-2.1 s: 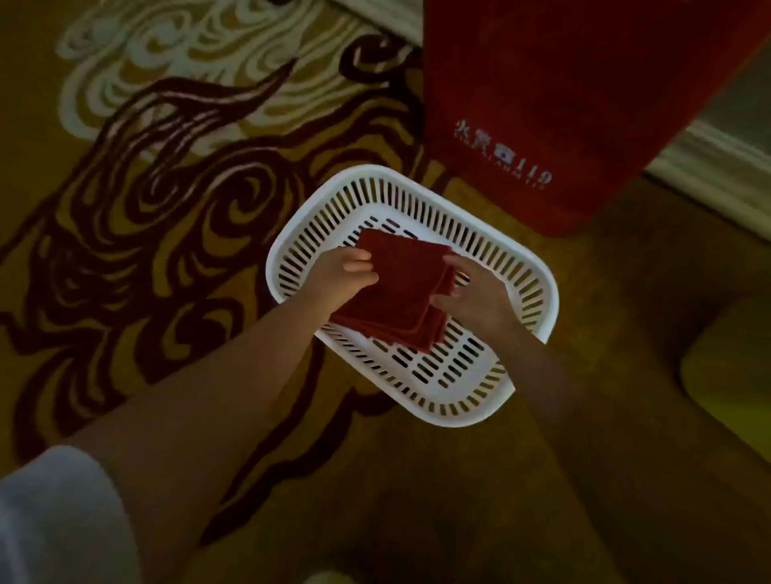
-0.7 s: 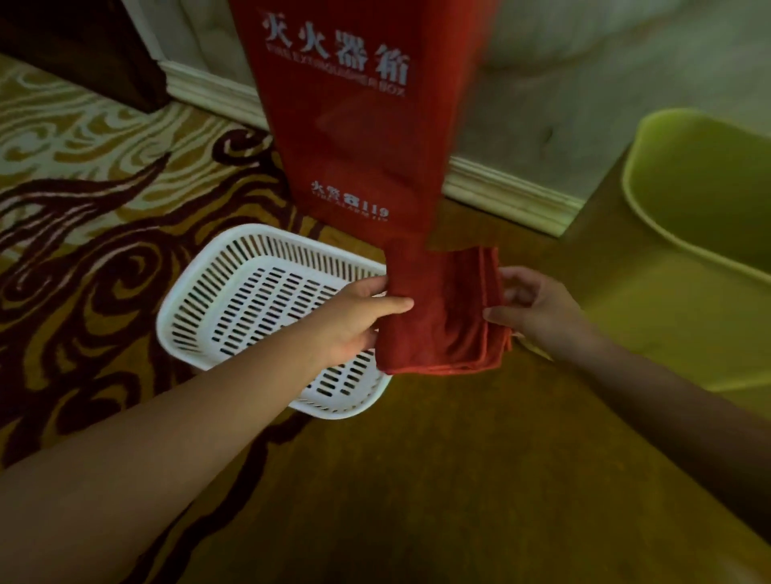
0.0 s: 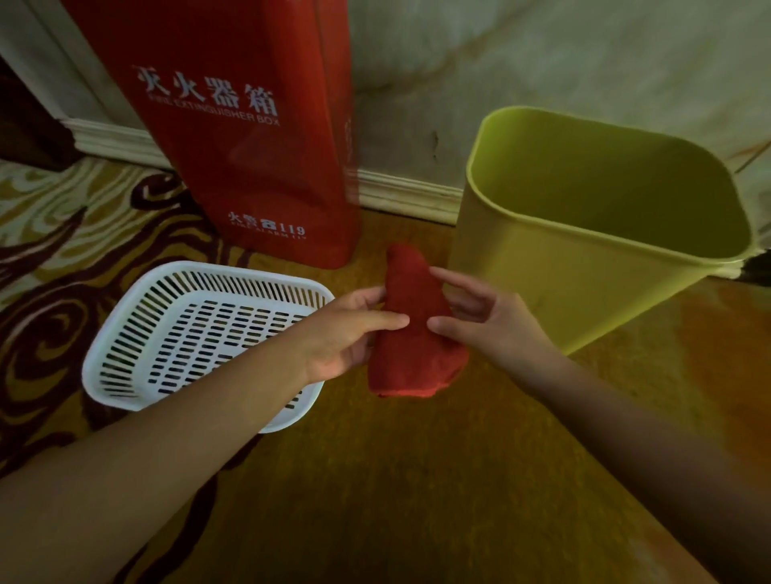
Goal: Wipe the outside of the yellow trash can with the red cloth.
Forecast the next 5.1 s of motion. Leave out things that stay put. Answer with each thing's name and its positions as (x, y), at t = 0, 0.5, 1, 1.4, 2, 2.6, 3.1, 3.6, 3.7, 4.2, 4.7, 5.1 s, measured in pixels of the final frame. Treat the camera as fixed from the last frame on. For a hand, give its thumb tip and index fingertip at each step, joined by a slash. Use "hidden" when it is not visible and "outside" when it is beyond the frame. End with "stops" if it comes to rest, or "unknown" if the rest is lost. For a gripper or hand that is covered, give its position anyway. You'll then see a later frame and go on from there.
red cloth: (414, 328) (506, 339) (588, 353) (751, 341) (554, 277) (548, 321) (585, 330) (629, 300) (645, 292) (699, 288) (584, 205) (585, 229)
yellow trash can: (590, 229) (590, 229) (538, 231) (510, 314) (494, 345) (513, 343) (537, 326) (557, 291) (555, 285) (499, 264) (522, 264) (507, 262)
left hand: (412, 325)/(428, 298) (479, 236)/(497, 190) (566, 244)/(577, 237) (572, 202)/(572, 185) (476, 244)/(485, 239) (450, 297)/(486, 247) (525, 242)/(548, 233) (528, 286)/(576, 261) (552, 266)/(584, 235) (554, 136)/(545, 131) (524, 188)/(544, 153) (504, 178)/(521, 149)
right hand: (424, 329)/(426, 264) (503, 329)/(511, 282) (592, 336)/(605, 296) outside (526, 274)/(534, 225) (517, 326)/(524, 269) (554, 362)/(592, 292) (609, 304)/(634, 255) (621, 294)/(656, 243) (684, 290)/(711, 257) (550, 208)/(571, 155) (554, 227)/(571, 183)

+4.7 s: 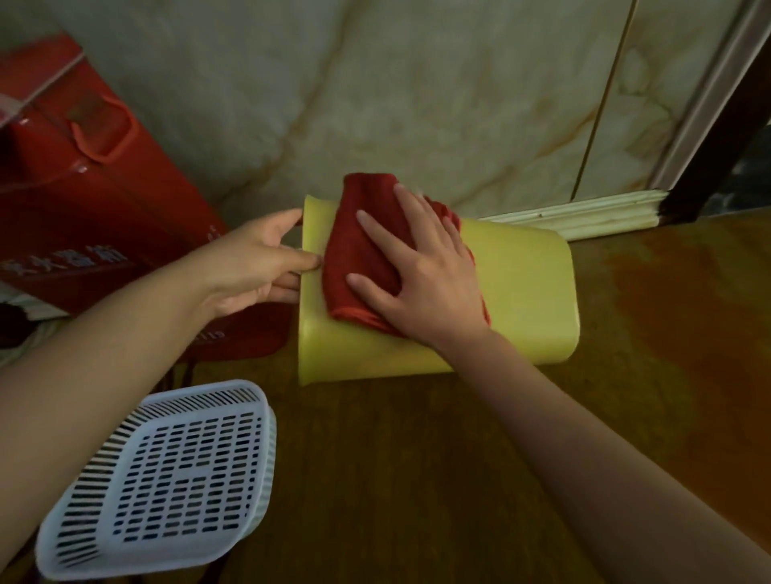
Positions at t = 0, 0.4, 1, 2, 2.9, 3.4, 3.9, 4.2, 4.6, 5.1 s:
red cloth: (392, 255) (407, 274) (493, 255) (445, 272) (458, 301) (505, 248) (375, 249) (462, 300) (379, 269) (446, 296)
yellow trash can: (434, 291) (422, 294) (387, 300) (380, 332) (372, 307) (374, 275) (346, 299) (319, 332) (322, 322) (319, 303)
left hand: (328, 261)/(344, 219) (315, 254)/(330, 220) (350, 286)/(360, 274) (291, 286)/(298, 275) (363, 318)/(367, 312) (325, 155)/(328, 160) (299, 213)/(318, 206) (303, 199)/(310, 196) (312, 185)/(319, 185) (303, 280)/(290, 265)
right hand: (354, 272)/(365, 214) (369, 286)/(383, 234) (482, 217)/(502, 203) (426, 267)/(443, 238) (446, 284)/(460, 255) (510, 227)/(523, 220) (353, 248)/(366, 199) (457, 269)/(457, 263) (364, 273)/(369, 223) (438, 288)/(448, 259)

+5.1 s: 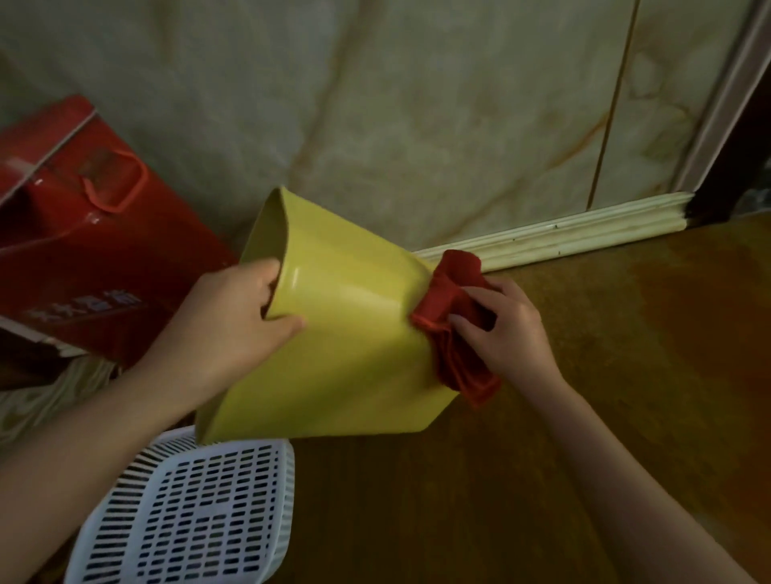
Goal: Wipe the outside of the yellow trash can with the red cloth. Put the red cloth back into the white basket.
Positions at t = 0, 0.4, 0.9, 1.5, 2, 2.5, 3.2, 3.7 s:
red cloth: (458, 323) (482, 306) (482, 312) (522, 344) (464, 386) (311, 441) (135, 519) (200, 517)
yellow trash can: (331, 331) (369, 299) (384, 267) (417, 269) (441, 279) stops
left hand: (306, 319)/(292, 304) (374, 248)/(359, 228) (426, 237)/(424, 222) (474, 271)/(477, 258) (424, 389)/(424, 374) (295, 443)/(308, 402) (106, 533)/(117, 494) (165, 525)/(182, 491)
right hand: (449, 315)/(458, 283) (480, 319)/(482, 288) (484, 331)/(479, 299) (518, 358)/(517, 327) (465, 406)/(460, 371) (334, 432)/(330, 372) (156, 481)/(136, 459) (210, 483)/(202, 467)

